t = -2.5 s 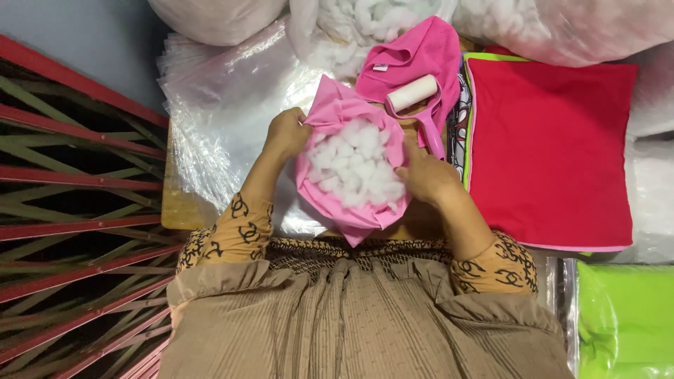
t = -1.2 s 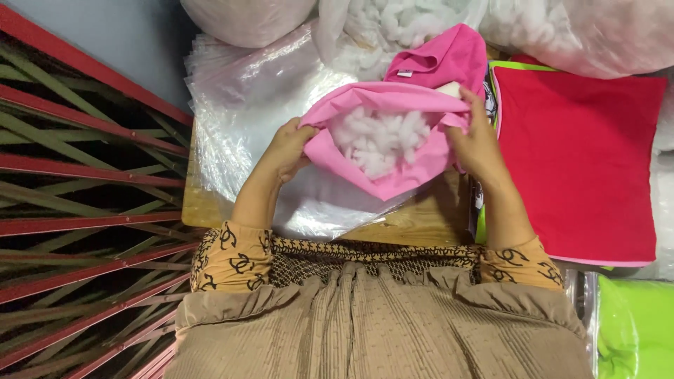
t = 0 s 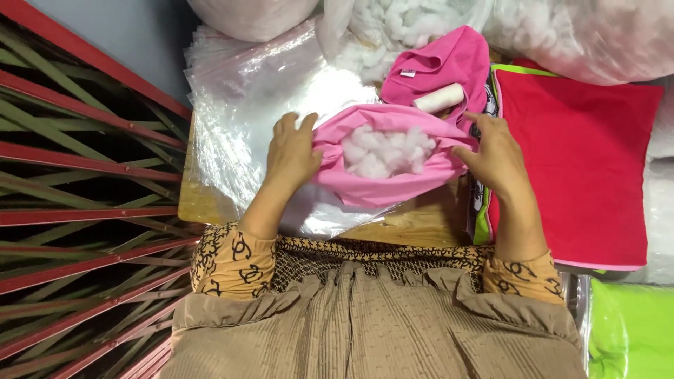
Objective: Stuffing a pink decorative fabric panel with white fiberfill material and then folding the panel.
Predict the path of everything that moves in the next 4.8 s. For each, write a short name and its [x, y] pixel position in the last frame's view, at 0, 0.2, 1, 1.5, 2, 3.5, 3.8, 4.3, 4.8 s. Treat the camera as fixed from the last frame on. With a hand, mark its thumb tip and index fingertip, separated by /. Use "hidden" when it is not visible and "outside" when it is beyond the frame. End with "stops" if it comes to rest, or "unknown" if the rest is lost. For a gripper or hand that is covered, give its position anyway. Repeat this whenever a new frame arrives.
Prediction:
light pink fabric cushion cover: [390, 155] [378, 156] stops
left hand: [319, 151]/[314, 117] [390, 166]/[394, 130] [371, 153]/[372, 126] [372, 140]/[365, 117] [369, 77]/[378, 72] [368, 144]/[367, 134] [376, 165]/[380, 152] [377, 148]/[381, 124] [367, 138]/[367, 135]
right hand: [455, 150]/[464, 116] [410, 145]/[399, 127] [381, 151]/[386, 122] [389, 144]/[391, 115] [412, 48]/[410, 26] [414, 140]/[411, 120] [378, 182]/[384, 140] [414, 146]/[416, 118] [418, 142]/[416, 119]

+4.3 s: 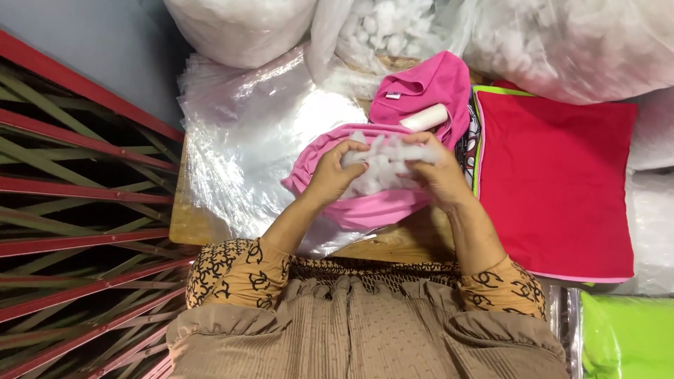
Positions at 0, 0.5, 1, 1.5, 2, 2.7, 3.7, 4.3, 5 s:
handful of white fiberfill: [386, 158] [380, 161] [372, 172] [360, 161] [381, 157] [376, 164] [366, 163] [371, 170] hidden
left hand: [366, 168]/[368, 145] [356, 157]/[356, 155] [365, 186]/[374, 168] [346, 157]/[353, 144] [341, 153]/[339, 138] [343, 161]/[350, 155] [361, 165]/[349, 161] [340, 175]/[348, 173] [340, 181]/[348, 161]
right hand: [401, 165]/[402, 139] [405, 162]/[402, 140] [383, 185]/[374, 158] [387, 189]/[381, 154] [420, 144]/[423, 138] [400, 166]/[399, 148] [371, 171]/[373, 163] [387, 185]/[387, 144] [374, 175]/[375, 154]

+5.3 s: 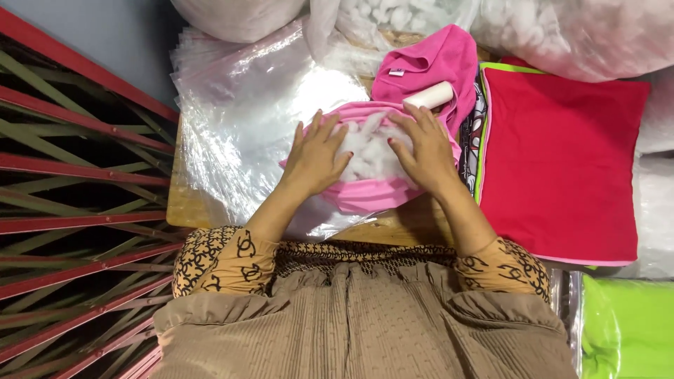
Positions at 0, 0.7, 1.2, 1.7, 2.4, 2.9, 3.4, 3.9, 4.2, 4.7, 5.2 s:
light pink fabric cushion cover: [371, 158] [371, 159] [375, 159] [376, 157] [377, 138] [376, 139] [379, 130] [388, 137] [388, 143] [403, 147] [392, 171]
left hand: [349, 155]/[346, 128] [368, 189]/[366, 154] [311, 155]/[310, 131] [314, 150]/[312, 156] [281, 124]/[274, 118] [283, 122]/[285, 97] [285, 114]/[291, 88] [300, 120]/[293, 101] [297, 118]/[288, 94] [300, 136]/[305, 141] [274, 121]/[288, 123]
right hand: [390, 140]/[388, 114] [384, 161]/[387, 130] [387, 170]/[376, 147] [440, 151]/[450, 140] [475, 120]/[485, 117] [466, 138]/[477, 133] [476, 130]/[476, 127] [481, 133]/[485, 122] [495, 130]/[482, 112] [522, 137]/[516, 120] [533, 145]/[518, 129]

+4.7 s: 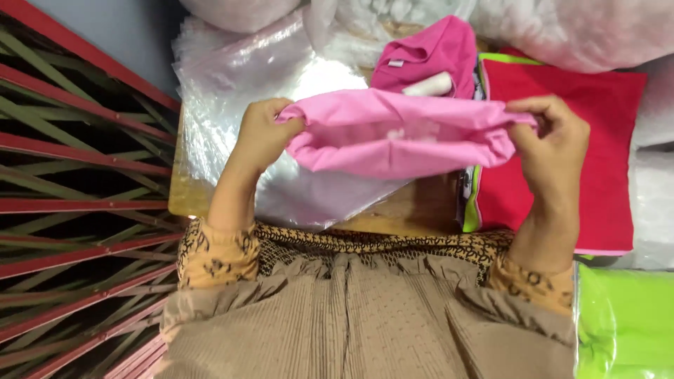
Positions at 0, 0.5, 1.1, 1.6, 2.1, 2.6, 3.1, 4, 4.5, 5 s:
light pink fabric cushion cover: [400, 133] [388, 147] [357, 156] [358, 162] [351, 156] [349, 152] [357, 151] [392, 137] [375, 138] [353, 169]
left hand: [299, 124]/[303, 128] [273, 108]/[287, 110] [285, 190]/[290, 184] [359, 149]/[355, 121] [342, 152]/[337, 124] [328, 153]/[317, 137] [314, 146]/[296, 126] [290, 119]/[285, 127] [254, 109]/[250, 116] [316, 186]/[303, 169]
right hand: [516, 124]/[510, 107] [526, 130]/[511, 115] [437, 187]/[429, 176] [366, 158]/[367, 130] [363, 142]/[370, 119] [334, 141]/[328, 130] [384, 138]/[376, 119] [501, 102]/[474, 100] [500, 110]/[492, 91] [437, 161]/[429, 135]

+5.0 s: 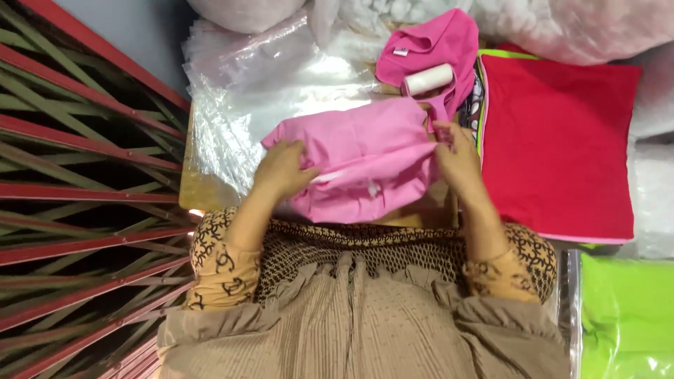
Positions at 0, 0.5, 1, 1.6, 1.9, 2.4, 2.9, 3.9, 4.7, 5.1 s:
light pink fabric cushion cover: [358, 160] [359, 171] [368, 159] [371, 150] [368, 156] [367, 156] [366, 153] [356, 152] [360, 147] [362, 149]
left hand: [323, 177]/[310, 161] [349, 152]/[338, 132] [332, 163]/[319, 156] [319, 127]/[296, 107] [364, 167]/[367, 152] [349, 169]/[356, 152] [334, 174]/[328, 161] [320, 136]/[269, 109] [339, 124]/[328, 117] [337, 133]/[326, 125]
right hand: [439, 150]/[431, 126] [387, 144]/[393, 125] [402, 144]/[408, 136] [426, 124]/[450, 97] [378, 148]/[394, 126] [392, 137]/[392, 123] [400, 147]/[400, 146] [334, 124]/[337, 117] [346, 119]/[342, 100] [346, 115]/[349, 108]

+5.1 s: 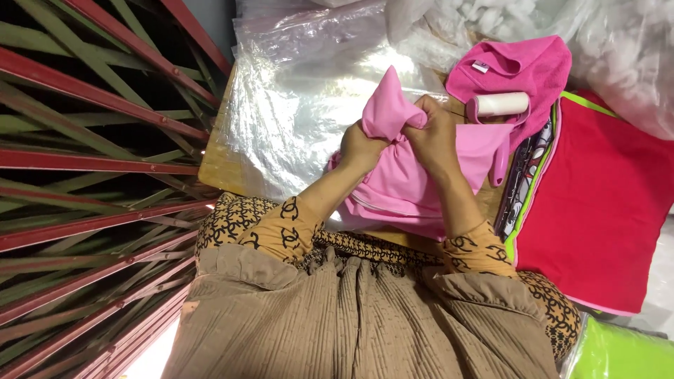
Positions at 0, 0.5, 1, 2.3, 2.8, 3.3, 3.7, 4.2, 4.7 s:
light pink fabric cushion cover: [413, 166] [413, 167] [414, 161] [392, 175] [394, 178] [394, 180] [396, 177] [398, 180] [406, 169]
left hand: [390, 142]/[378, 128] [379, 133]/[376, 126] [387, 119]/[385, 91] [420, 153]/[411, 148] [416, 145]/[410, 142] [409, 143]/[414, 143] [429, 149]/[426, 140] [429, 148]/[427, 147] [402, 166]/[399, 157]
right hand: [406, 126]/[412, 120] [403, 124]/[402, 117] [472, 160]/[479, 143] [443, 165]/[444, 152] [434, 170]/[434, 153] [448, 176]/[453, 134] [446, 170]/[446, 172] [456, 160]/[453, 148] [430, 165]/[434, 153]

